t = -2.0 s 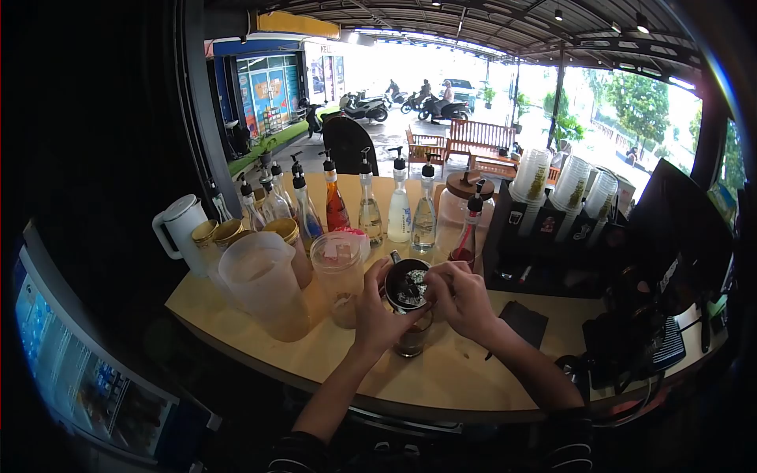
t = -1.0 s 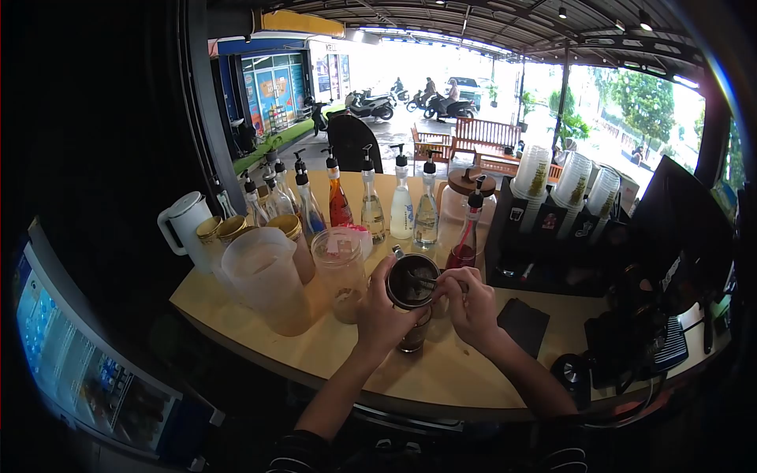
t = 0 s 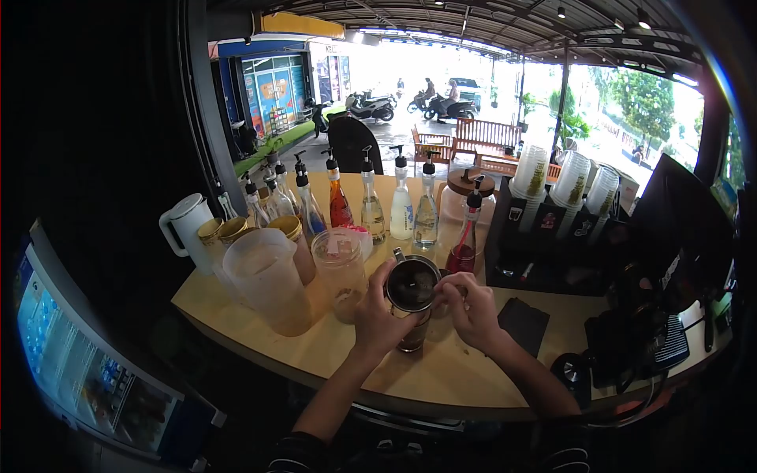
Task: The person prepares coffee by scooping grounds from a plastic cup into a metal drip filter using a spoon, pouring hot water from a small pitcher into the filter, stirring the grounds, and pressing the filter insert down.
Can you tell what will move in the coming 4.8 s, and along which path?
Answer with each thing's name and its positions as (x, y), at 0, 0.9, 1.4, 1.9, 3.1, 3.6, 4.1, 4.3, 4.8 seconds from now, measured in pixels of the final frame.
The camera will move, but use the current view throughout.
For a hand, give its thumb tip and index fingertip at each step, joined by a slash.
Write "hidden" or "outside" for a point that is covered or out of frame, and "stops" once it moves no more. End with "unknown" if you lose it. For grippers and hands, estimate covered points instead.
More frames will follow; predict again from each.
metal drip filter: (413, 286) (411, 300) stops
metal spoon: (434, 290) (431, 287) (418, 282) (393, 269) (380, 280) stops
small steel pitcher: hidden (441, 289) (441, 289) (441, 289) (441, 253) (432, 257) (432, 259) (434, 260) (438, 263)
left hand: (426, 306)/(387, 260) (424, 323)/(391, 260) (418, 309)/(407, 272) (402, 279)/(401, 277) (382, 280)/(385, 275) stops
right hand: (448, 283)/(443, 284) (439, 280)/(443, 283) (425, 286)/(428, 279) (464, 286)/(464, 284) (452, 235)/(462, 232) (435, 238)/(448, 233) (431, 243)/(448, 235) (434, 243)/(450, 237) (440, 247)/(457, 238)

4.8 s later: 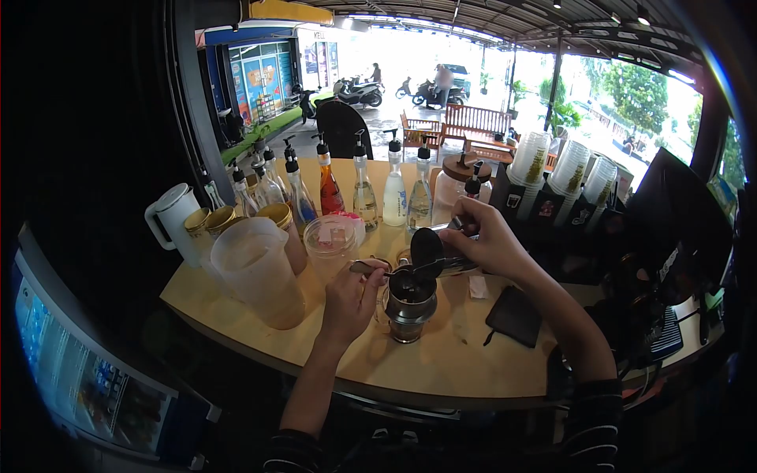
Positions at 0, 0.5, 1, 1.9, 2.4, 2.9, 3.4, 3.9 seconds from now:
metal spoon: (378, 271) (373, 265) (375, 266) (381, 267) (383, 271) (395, 271) (428, 286) (435, 289)
small steel pitcher: (440, 252) (443, 250) (435, 241) (456, 241) (453, 269) (444, 282) (451, 294) (451, 294)
left hand: (379, 272)/(381, 267) (371, 264)/(372, 258) (371, 265)/(373, 258) (377, 267)/(379, 260) (392, 274)/(391, 267) (400, 277)/(400, 269) (432, 297)/(427, 283) (431, 311)/(399, 270)
right hand: (442, 235)/(460, 226) (443, 234)/(460, 227) (436, 224)/(453, 218) (466, 222)/(478, 214) (468, 250)/(478, 255) (462, 275)/(468, 281) (436, 296)/(437, 283) (436, 303)/(434, 290)

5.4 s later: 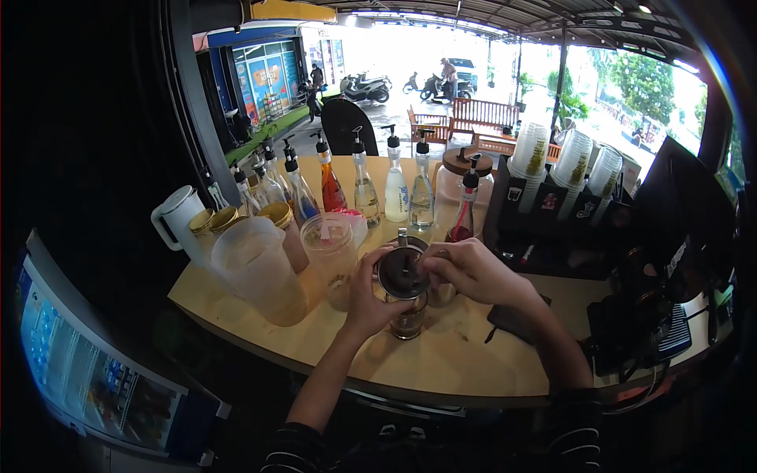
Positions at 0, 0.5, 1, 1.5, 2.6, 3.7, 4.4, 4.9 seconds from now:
metal drip filter: (403, 272) (401, 269) (400, 267) (407, 272) (406, 274) (402, 257) (404, 260) (409, 268)
metal spoon: (419, 267) (418, 265) (416, 272) (424, 261) (417, 257) (445, 315) (438, 322) (442, 331)
left hand: (416, 298)/(389, 248) (420, 291)/(383, 250) (421, 290)/(382, 248) (409, 302)/(402, 244) (408, 304)/(400, 246) (409, 280)/(388, 230) (411, 286)/(392, 238) (408, 297)/(399, 244)
right hand: (429, 264)/(428, 268) (429, 255)/(424, 260) (426, 265)/(421, 264) (424, 259)/(423, 262) (417, 245)/(423, 251) (458, 323)/(453, 314) (456, 342)/(446, 331) (462, 282)/(461, 280)

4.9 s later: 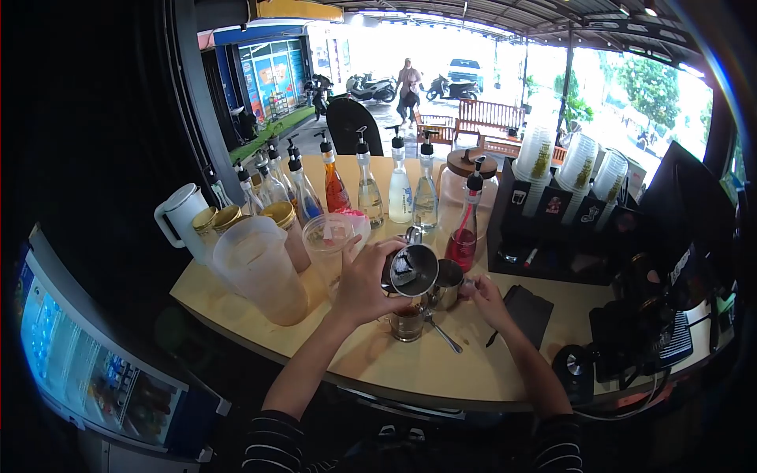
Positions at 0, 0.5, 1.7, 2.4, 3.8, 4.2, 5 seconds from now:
metal drip filter: (410, 271) (401, 270) (403, 279) (406, 280) (408, 295) (405, 297) (398, 297)
small steel pitcher: (447, 284) (457, 279) (435, 246) (425, 233) (464, 288) (457, 295) (454, 286)
left hand: (410, 300)/(400, 247) (407, 295)/(389, 246) (418, 303)/(393, 256) (421, 306)/(393, 258) (421, 312)/(394, 269) (418, 314)/(392, 270) (400, 326)/(384, 273)
right hand: (465, 285)/(463, 283) (478, 264)/(484, 271) (445, 226)/(460, 217) (435, 212)/(448, 204) (479, 265)/(487, 270) (478, 277)/(482, 282) (470, 282)/(470, 284)

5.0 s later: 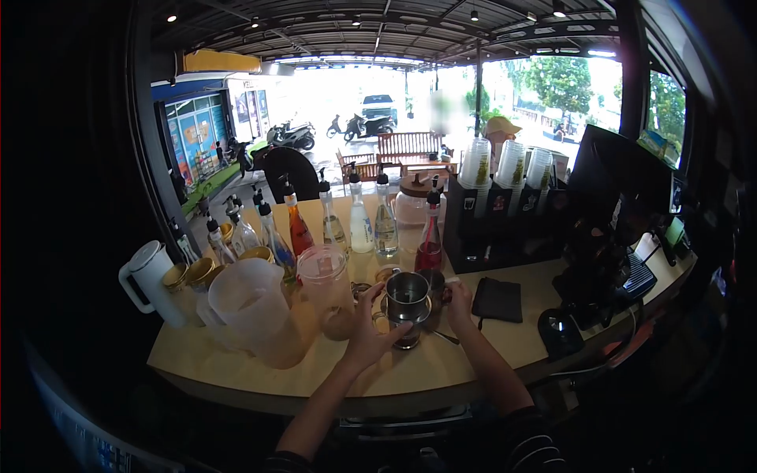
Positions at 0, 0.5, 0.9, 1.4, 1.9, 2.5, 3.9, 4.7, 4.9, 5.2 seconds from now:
clear plastic cup: (328, 291) (327, 290) (325, 290) (350, 312) (349, 315) (348, 319) (347, 320) (343, 319) stops
left hand: (410, 325)/(382, 285) (352, 311)/(299, 294) (352, 319)/(313, 298) (352, 342)/(319, 305) unknown
right hand: (446, 282)/(447, 284) (444, 261)/(451, 248) (373, 278)/(368, 263) (351, 324)/(350, 323) (352, 335)/(349, 327) (345, 339)/(340, 332) (356, 343)/(350, 336) (358, 324)/(346, 330) (359, 311)/(344, 315) (364, 297)/(355, 296)

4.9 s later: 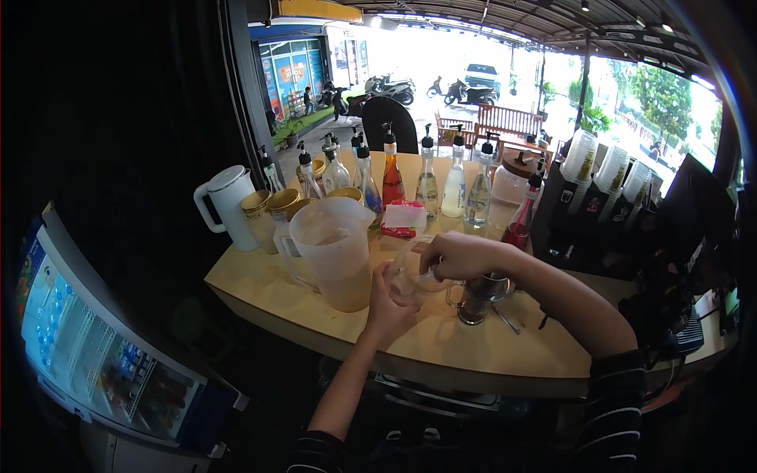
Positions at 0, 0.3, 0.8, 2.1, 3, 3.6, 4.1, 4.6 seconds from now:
white plastic scoop: (426, 273) (433, 260) (450, 245) (516, 251) (517, 261) (507, 256) (510, 251) (510, 249)
left hand: (421, 303)/(389, 262) (423, 306)/(389, 268) (430, 307)/(397, 271) (432, 300)/(402, 269) (434, 299)/(403, 268) (436, 300)/(403, 267) (435, 302)/(401, 270) (431, 304)/(397, 270)
right hand: (442, 274)/(426, 274) (452, 261)/(442, 258) (484, 247)/(476, 247) (539, 265)/(534, 256) (539, 279)/(535, 267) (529, 275)/(524, 261) stops

